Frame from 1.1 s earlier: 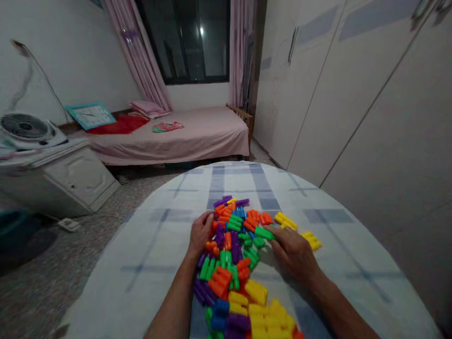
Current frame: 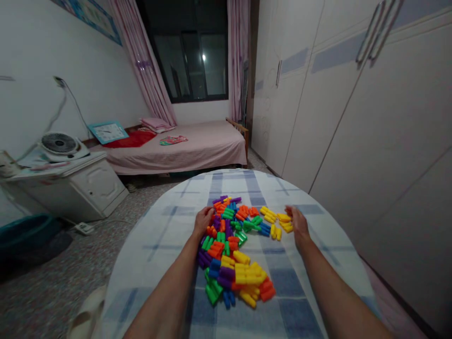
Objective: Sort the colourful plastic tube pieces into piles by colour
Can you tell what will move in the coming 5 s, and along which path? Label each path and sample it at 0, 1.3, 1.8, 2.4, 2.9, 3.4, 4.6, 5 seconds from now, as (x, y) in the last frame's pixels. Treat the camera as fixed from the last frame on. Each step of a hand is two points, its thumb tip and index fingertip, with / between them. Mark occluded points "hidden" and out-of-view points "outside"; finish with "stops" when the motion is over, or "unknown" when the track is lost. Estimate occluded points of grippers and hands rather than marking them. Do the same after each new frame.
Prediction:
yellow tube piece: (227, 200) hidden (245, 196) (271, 221) (271, 221) (271, 221) hidden hidden
blue tube piece: (265, 229) (265, 229) (265, 229) (265, 229) (265, 229) (265, 229) (240, 230) (235, 233)
left hand: (212, 210)/(215, 211) (228, 208)/(231, 207) (244, 198)/(246, 196) (250, 215)/(249, 216) (251, 220)/(254, 216) (255, 233)/(257, 232) (234, 231)/(237, 228) (179, 237)/(184, 233)
right hand: (293, 209)/(284, 210) (294, 221)/(289, 218) stops

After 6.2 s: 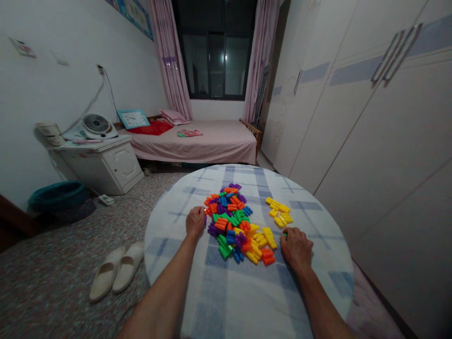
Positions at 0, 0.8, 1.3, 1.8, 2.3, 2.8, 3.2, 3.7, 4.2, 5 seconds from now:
long green tube piece: (286, 234) (299, 242) stops
bunch of yellow tube pieces: (265, 237) (261, 237) (264, 224) (279, 211) stops
yellow tube piece: (254, 254) (254, 254) (254, 254) (254, 254) (254, 254) (254, 254) (254, 254) (256, 250) (242, 233) (258, 231)
right hand: (286, 235)/(285, 233) (261, 239)/(259, 225) (266, 225)/(264, 217) (262, 236)/(253, 223) (268, 222)/(262, 212) (258, 234)/(252, 224) (263, 229)/(259, 219) (254, 251)/(246, 243) (240, 234)/(235, 226) (257, 234)/(253, 228)

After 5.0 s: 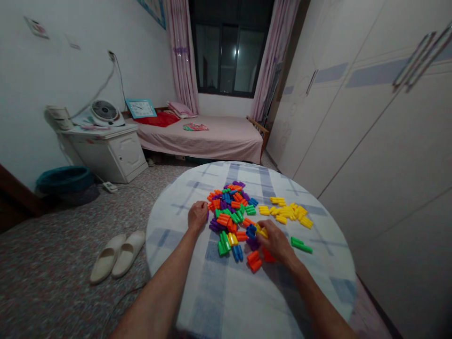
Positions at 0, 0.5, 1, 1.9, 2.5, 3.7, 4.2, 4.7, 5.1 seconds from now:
long green tube piece: (301, 245) (301, 245) (301, 245) (301, 245) (301, 245) (301, 245) (298, 239) (264, 233) (266, 234)
yellow tube piece: (261, 231) (260, 235) (248, 241) (268, 228) (272, 224) hidden hidden hidden hidden
yellow tube piece: (232, 239) (232, 239) (232, 239) (232, 239) (228, 239) (271, 224) (283, 230) hidden hidden
purple tube piece: (253, 243) (262, 237) stops
left hand: (205, 204)/(208, 208) (205, 204)/(208, 207) (202, 203)/(206, 202) (234, 233)/(237, 225) (208, 213)/(208, 208) (209, 215)/(212, 211) stops
right hand: (259, 234)/(256, 227) (254, 232)/(250, 228) (244, 240)/(245, 240) (269, 233)/(266, 230) (234, 246)/(225, 238) (265, 221)/(267, 213) (293, 234)/(296, 231) (265, 224)/(265, 217) (256, 220)/(255, 212)

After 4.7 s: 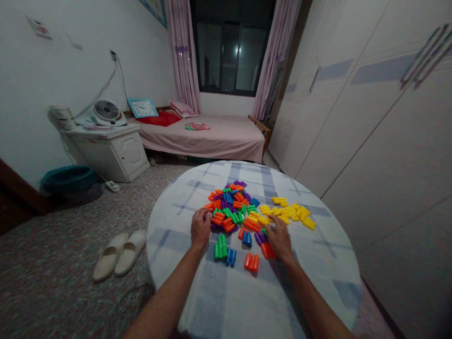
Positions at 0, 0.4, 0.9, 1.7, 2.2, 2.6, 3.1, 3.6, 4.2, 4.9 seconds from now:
bunch of blue tube pieces: hidden hidden hidden (233, 196) (233, 196) (233, 196) (233, 196) (241, 198) (245, 196) (245, 192)
left hand: (208, 213)/(211, 211) (208, 213)/(212, 211) (208, 213)/(211, 211) (217, 214)/(221, 208) (257, 206)/(259, 202) (260, 201)/(260, 202) (231, 197)/(232, 197) (243, 209)/(243, 193) (245, 205)/(243, 191) (244, 196)/(243, 193)
right hand: (265, 224)/(266, 216) (257, 219)/(256, 211) (280, 211)/(279, 207) (276, 217)/(272, 212) stops

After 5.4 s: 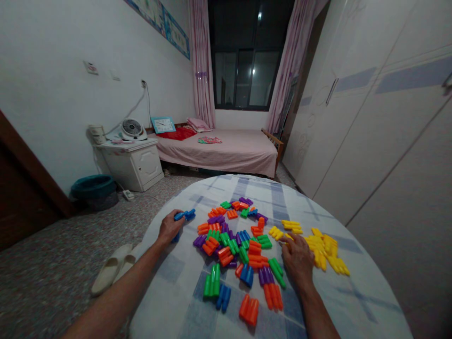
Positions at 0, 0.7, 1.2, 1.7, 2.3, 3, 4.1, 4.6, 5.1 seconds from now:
bunch of blue tube pieces: (243, 236) (243, 236) (249, 222) (253, 211) (248, 207) (240, 201) (191, 224) stops
green tube piece: (264, 242) (264, 242) (264, 242) (264, 242) (264, 242) (264, 242) (264, 242) (278, 247) (284, 251)
left hand: (185, 217)/(184, 215) (227, 227)/(231, 219) (249, 243)/(248, 234) (252, 216)/(255, 210) (249, 209)/(250, 206) (242, 203)/(244, 198) (255, 240)/(259, 235) (271, 249)/(272, 240) (288, 266)/(277, 244)
right hand: (286, 245)/(281, 239) (287, 245)/(281, 240) (286, 245)/(281, 240) (286, 245)/(281, 240) (283, 242)/(281, 237) (266, 246)/(267, 246) (286, 245)/(284, 240) stops

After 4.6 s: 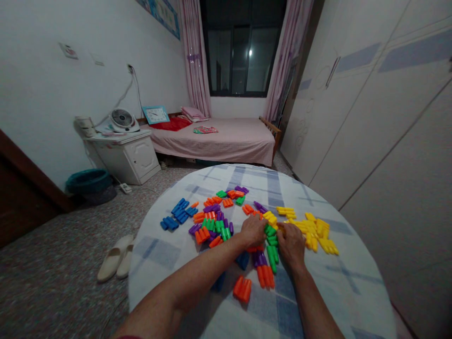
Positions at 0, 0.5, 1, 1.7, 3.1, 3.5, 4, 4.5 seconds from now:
long green tube piece: (273, 258) (273, 258) (273, 258) (271, 252) hidden (201, 259) (201, 264) (201, 264)
orange tube piece: (242, 289) (242, 289) (242, 289) (242, 289) hidden (261, 277) stops
green tube piece: (270, 232) (275, 235) (275, 227) (198, 255) hidden hidden hidden hidden
left hand: (265, 234)/(267, 226) (281, 249)/(272, 229) (276, 232)/(275, 226) (196, 258)/(200, 245) (205, 285)/(208, 253) (196, 264)/(206, 256) (204, 274)/(208, 255) (200, 242)/(202, 237)
right hand: (280, 230)/(278, 225) (283, 229)/(278, 225) (283, 229)/(278, 229) (279, 230)/(275, 225) (210, 273)/(206, 255) (269, 263)/(268, 250) (273, 265)/(272, 253) (272, 265)/(269, 256)

